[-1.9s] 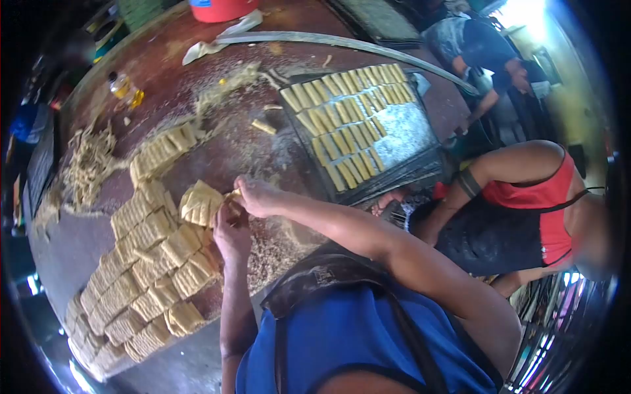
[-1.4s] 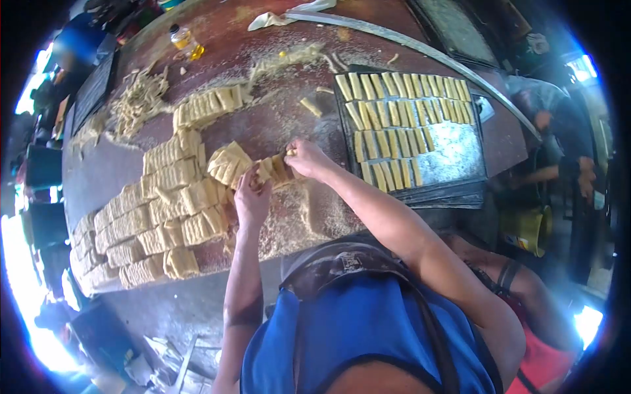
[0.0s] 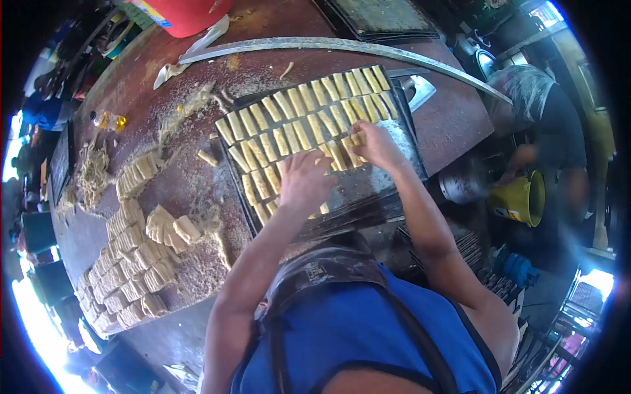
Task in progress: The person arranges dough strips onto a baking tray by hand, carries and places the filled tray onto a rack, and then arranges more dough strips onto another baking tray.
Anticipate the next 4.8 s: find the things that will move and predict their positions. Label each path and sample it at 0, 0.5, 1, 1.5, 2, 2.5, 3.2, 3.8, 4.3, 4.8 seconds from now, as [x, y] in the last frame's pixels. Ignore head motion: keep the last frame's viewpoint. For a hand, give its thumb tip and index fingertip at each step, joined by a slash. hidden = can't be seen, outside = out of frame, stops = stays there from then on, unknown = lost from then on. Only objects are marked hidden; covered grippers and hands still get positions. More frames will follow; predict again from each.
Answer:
handful of dough strips: [353, 146] [366, 137] [380, 133] [382, 137] hidden hidden hidden hidden hidden hidden
handful of dough strips: hidden hidden hidden hidden [175, 230] [186, 225] [404, 133] [390, 139] hidden hidden
handful of dough strips: hidden hidden hidden hidden hidden hidden [197, 240] [197, 240] [177, 238] [192, 221]
left hand: [333, 179]/[329, 161] [349, 170]/[347, 153] [370, 165]/[369, 148] [380, 156]/[375, 139] [175, 224]/[166, 219] [173, 234]/[168, 227] [285, 201]/[278, 192] [335, 212]/[327, 192] [180, 240]/[177, 232] [179, 244]/[175, 235]
right hand: [351, 149]/[354, 132] [371, 138]/[377, 122] [382, 130]/[387, 122] [384, 131]/[388, 124] [219, 207]/[222, 200] [187, 233]/[182, 224] [403, 129]/[404, 123] [384, 123]/[386, 116] [189, 227]/[203, 219] [202, 212]/[206, 190]

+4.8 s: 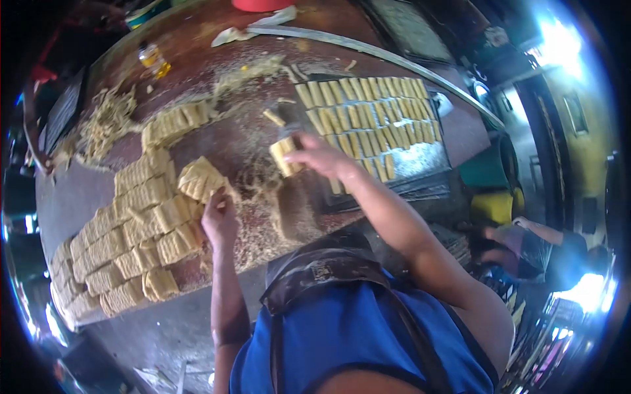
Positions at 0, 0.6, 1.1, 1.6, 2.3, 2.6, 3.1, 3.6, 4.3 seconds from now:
handful of dough strips: [287, 157] [413, 161] [424, 156] [418, 157] [417, 155] [412, 156] [423, 155] [425, 159] [409, 163]
left hand: [228, 198]/[223, 189] [401, 176]/[398, 165] [412, 176]/[411, 167] [409, 175]/[410, 161] [412, 156]/[403, 150] [406, 167]/[406, 160] [409, 179]/[408, 167] [412, 170]/[409, 159] [408, 168]/[404, 155]
right hand: [284, 157]/[283, 141] [403, 160]/[408, 151] [417, 153]/[416, 145] [415, 154]/[415, 152] [407, 159]/[409, 151] [411, 161]/[414, 152] [423, 155]/[425, 150] [432, 154]/[436, 148] [413, 157]/[413, 152]

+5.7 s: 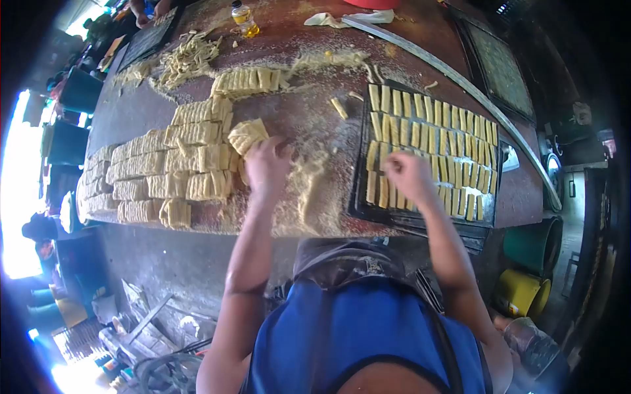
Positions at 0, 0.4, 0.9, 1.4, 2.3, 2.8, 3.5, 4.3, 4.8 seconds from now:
dark metal baking tray: [434, 156] [434, 156] [434, 156] [434, 156] [435, 171] [445, 266] outside outside outside
handful of dough strips: hidden [271, 157] [408, 153] [495, 211] hidden hidden hidden hidden hidden
left hand: [289, 150]/[278, 140] [254, 169]/[243, 158] [345, 150]/[343, 142] [494, 209]/[493, 198] [355, 138]/[347, 141] [423, 166]/[417, 169] [478, 381]/[472, 378] outside outside
right hand: [388, 164]/[387, 160] [282, 155]/[284, 150] [408, 161]/[407, 153] [498, 212]/[499, 210] [494, 229]/[485, 233] [426, 365]/[417, 359] outside outside outside

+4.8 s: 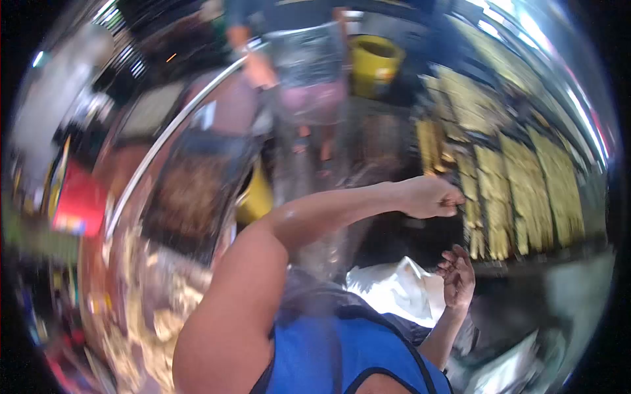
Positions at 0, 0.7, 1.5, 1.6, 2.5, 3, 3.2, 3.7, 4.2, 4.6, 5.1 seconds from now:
dark metal baking tray: [195, 195] [196, 201] [194, 212] stops
single dough strip: [160, 261] [160, 261] [160, 261] [159, 260] [151, 251] stops
fanned stack of dough strips: [176, 326] [176, 326] [176, 326] [176, 326] [176, 326] [175, 325] [175, 318] [178, 311] [184, 314] stops
handful of dough strips: hidden hidden hidden hidden hidden hidden hidden hidden [163, 239] [165, 234] [165, 226]
left hand: [449, 213]/[455, 201] [196, 268]/[191, 268] [181, 299]/[171, 297] [185, 319]/[176, 315] [191, 376]/[186, 375] [178, 336]/[157, 321] [180, 324]/[159, 322] [182, 320]/[163, 323] [159, 277]/[152, 275] [156, 246]/[146, 240] [155, 247]/[148, 242]
right hand: [462, 260]/[455, 246] [229, 139]/[232, 128] [147, 242]/[144, 240] [151, 274]/[147, 271] [148, 256]/[143, 247] [173, 324]/[176, 323] [173, 319]/[175, 316] [175, 308]/[176, 301] [149, 246]/[148, 234] [150, 234]/[149, 229] [152, 228]/[150, 223]

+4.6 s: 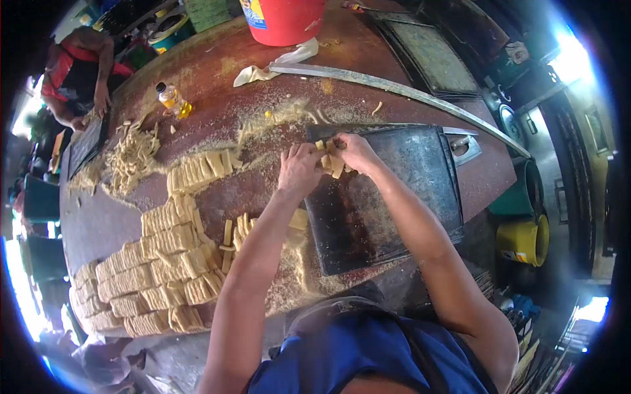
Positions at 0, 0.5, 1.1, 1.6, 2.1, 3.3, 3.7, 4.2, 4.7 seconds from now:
handful of dough strips: [332, 160] [341, 155] [347, 157] [351, 151] [353, 148] [353, 148] [353, 148] [353, 148] hidden
handful of dough strips: hidden hidden hidden hidden hidden [264, 232] [257, 233] [275, 217] [387, 137]
left hand: [324, 172]/[323, 151] [321, 170]/[320, 153] [346, 172]/[346, 152] [354, 181]/[356, 163] [367, 163]/[363, 146] [337, 184]/[334, 165] [255, 245]/[241, 218] [254, 245]/[243, 230] [378, 161]/[373, 147]
right hand: [332, 151]/[333, 142] [341, 151]/[343, 140] [357, 150]/[356, 131] [361, 148]/[365, 135] [381, 138]/[381, 133] [373, 156]/[372, 149] [262, 226]/[276, 219] [269, 223]/[268, 216] [388, 138]/[387, 130]

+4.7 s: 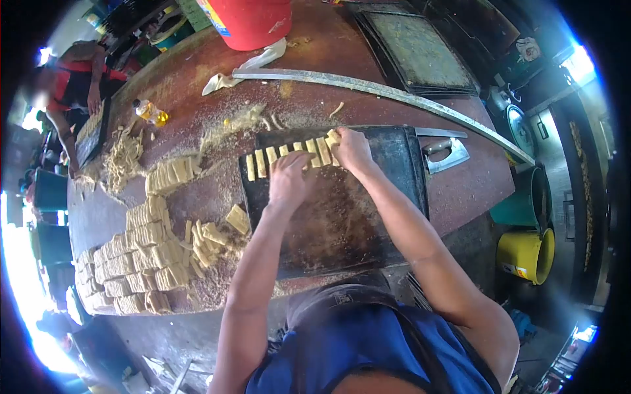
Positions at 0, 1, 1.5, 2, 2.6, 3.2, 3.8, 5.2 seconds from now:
handful of dough strips: [238, 219] [238, 219] [224, 225] [274, 192] [383, 143] [401, 147] [357, 145] hidden
left hand: [315, 170]/[310, 156] [296, 178]/[289, 164] [231, 228]/[223, 214] [259, 189]/[258, 180] [373, 153]/[368, 136] [382, 159]/[381, 138] [286, 183]/[282, 169] [196, 250]/[187, 237]
right hand: [335, 143]/[337, 134] [342, 139]/[345, 137] [236, 219]/[236, 212] [277, 187]/[283, 167] [384, 136]/[385, 131] [399, 146]/[401, 134] [359, 133]/[364, 128] [275, 180]/[285, 178]

